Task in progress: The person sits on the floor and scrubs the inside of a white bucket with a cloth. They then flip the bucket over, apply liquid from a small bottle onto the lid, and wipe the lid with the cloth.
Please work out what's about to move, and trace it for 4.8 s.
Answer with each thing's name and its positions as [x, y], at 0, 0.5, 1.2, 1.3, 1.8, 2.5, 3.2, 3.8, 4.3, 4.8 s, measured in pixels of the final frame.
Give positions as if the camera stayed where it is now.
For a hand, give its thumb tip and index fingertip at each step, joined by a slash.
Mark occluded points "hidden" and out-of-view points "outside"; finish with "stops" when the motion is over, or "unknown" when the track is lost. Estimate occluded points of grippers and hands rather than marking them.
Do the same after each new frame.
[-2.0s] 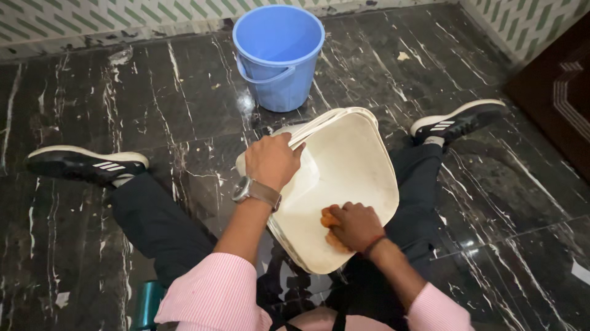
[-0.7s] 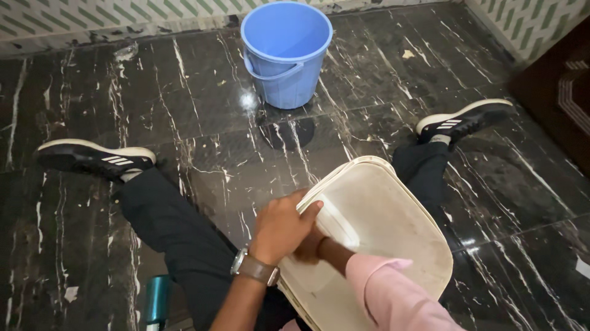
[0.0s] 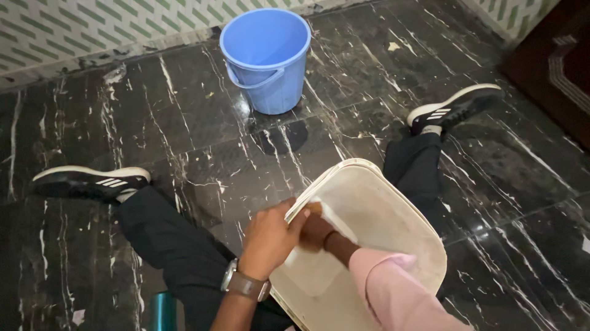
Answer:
orange cloth: [312, 225] [302, 242] [302, 253] [316, 232] hidden hidden hidden [314, 280] [321, 272] [312, 243]
left hand: [307, 212]/[295, 199] [300, 212]/[295, 205] [304, 216]/[295, 201] [304, 214]/[296, 200] [308, 215]/[296, 200] [305, 212]/[295, 199] [308, 212]/[298, 199] [310, 212]/[301, 199] [311, 205]/[303, 193] [313, 203]/[308, 193]
right hand: [295, 237]/[294, 235] [291, 243]/[287, 238] [285, 250]/[282, 242] [303, 220]/[302, 212] [271, 264]/[268, 251] [301, 221]/[300, 210] [288, 228]/[287, 227] [307, 275]/[304, 267] [320, 275]/[319, 267] [309, 221]/[309, 208]

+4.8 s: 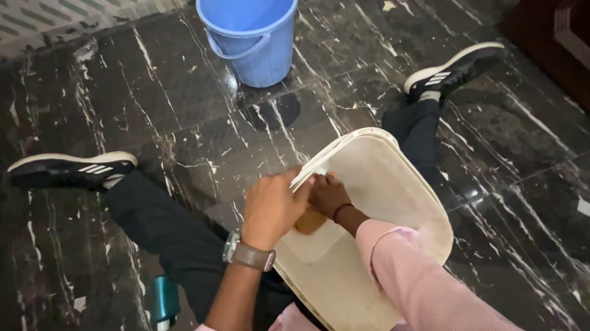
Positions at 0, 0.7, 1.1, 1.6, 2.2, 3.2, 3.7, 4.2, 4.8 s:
white square bucket: [361, 225] [361, 224] [362, 226] [360, 223] [359, 221] [359, 220] [359, 222] [359, 221] [311, 201]
orange cloth: [311, 219] [319, 181] [303, 250] [322, 247] [330, 232] [300, 214] [319, 222] [302, 238] [280, 182]
left hand: [311, 180]/[305, 169] [309, 180]/[303, 170] [309, 182]/[301, 168] [308, 178]/[301, 169] [310, 170]/[301, 164] [307, 174]/[298, 165] [309, 176]/[302, 175] [306, 177]/[297, 168] [266, 150]/[270, 131]
right hand: [307, 196]/[307, 183] [309, 199]/[309, 191] [281, 237]/[278, 230] [317, 253]/[315, 245] [326, 242]/[327, 226] [270, 243]/[265, 227] [311, 207]/[312, 195] [281, 219]/[275, 207] [292, 193]/[284, 171]

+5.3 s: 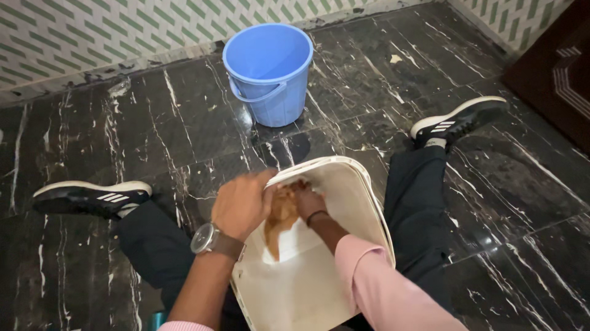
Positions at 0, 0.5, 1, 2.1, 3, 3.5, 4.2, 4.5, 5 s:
white square bucket: [312, 244] [330, 242] [338, 237] [344, 245] stops
orange cloth: [280, 216] [284, 238] [306, 226] [295, 236] [310, 240] [295, 248] [323, 245] [320, 200] [298, 232]
left hand: [272, 187]/[275, 173] [294, 185]/[290, 176] [300, 182]/[294, 174] [310, 183]/[297, 180] [309, 188]/[296, 184] [310, 189]/[299, 184] [311, 186]/[298, 183] [310, 187]/[301, 183] [314, 192]/[299, 185]
right hand: [294, 193]/[291, 186] [269, 251]/[260, 228] [299, 226]/[298, 206] [295, 217]/[297, 211] [304, 234]/[304, 220] [284, 249]/[276, 232] [312, 245]/[324, 242] [312, 193]/[319, 188] [288, 226]/[285, 212]

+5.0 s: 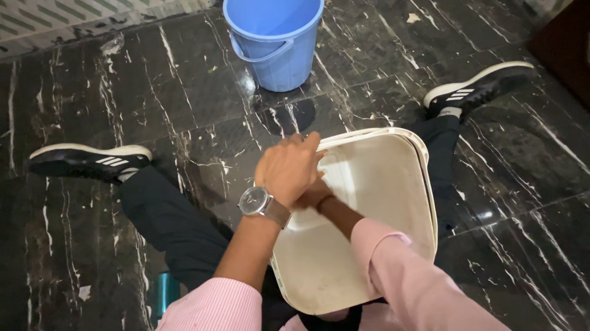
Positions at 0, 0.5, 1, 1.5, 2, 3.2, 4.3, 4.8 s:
white square bucket: [352, 219] [356, 220] [357, 218] [357, 221] [360, 223] [358, 222] [364, 221] [364, 219]
orange cloth: [302, 200] [315, 222] [304, 216] [330, 208] [337, 168] [329, 222] [314, 215] [334, 218]
right hand: [292, 194]/[290, 180] [317, 229]/[317, 224] [292, 232]/[294, 224] [323, 222]/[323, 213] [332, 167]/[341, 164] [329, 234]/[328, 222] [309, 236]/[307, 219] [335, 229]/[334, 211]

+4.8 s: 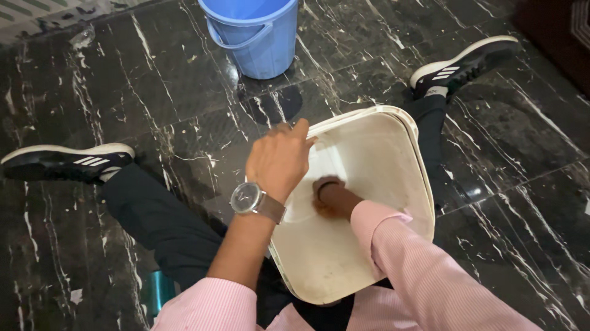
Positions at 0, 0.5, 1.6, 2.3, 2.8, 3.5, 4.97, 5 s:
orange cloth: [324, 204] [315, 162] [311, 176] [311, 191] [310, 202] [294, 199] [319, 172] [313, 179]
right hand: [326, 215]/[325, 197] [309, 150]/[318, 139] [288, 183]/[291, 167] [287, 187]/[284, 172] [300, 207]/[307, 203] [302, 208]/[290, 200] [311, 186]/[304, 164] [307, 191]/[298, 170]

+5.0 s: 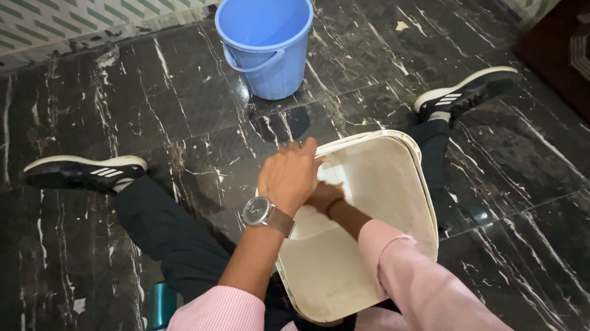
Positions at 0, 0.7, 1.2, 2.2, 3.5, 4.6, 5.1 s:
white square bucket: [354, 224] [354, 226] [355, 229] [263, 188] [316, 190] [307, 195] [312, 194]
orange cloth: [318, 198] [330, 173] [314, 203] [348, 173] [317, 190] [283, 208] [282, 208]
small teal spray bottle: [162, 305] [162, 305] [162, 305] [162, 305] [162, 305] [162, 305] [89, 273]
left hand: [320, 160]/[306, 154] [321, 161]/[307, 156] [324, 163]/[310, 158] [257, 202]/[259, 173] [267, 194]/[239, 173] [171, 330]/outside [104, 299]/[101, 301]
right hand: [312, 209]/[304, 188] [324, 179]/[325, 176] [296, 204]/[299, 183] [357, 176]/[364, 155] [334, 192]/[338, 177] [290, 220]/[287, 195] [289, 219]/[288, 195]

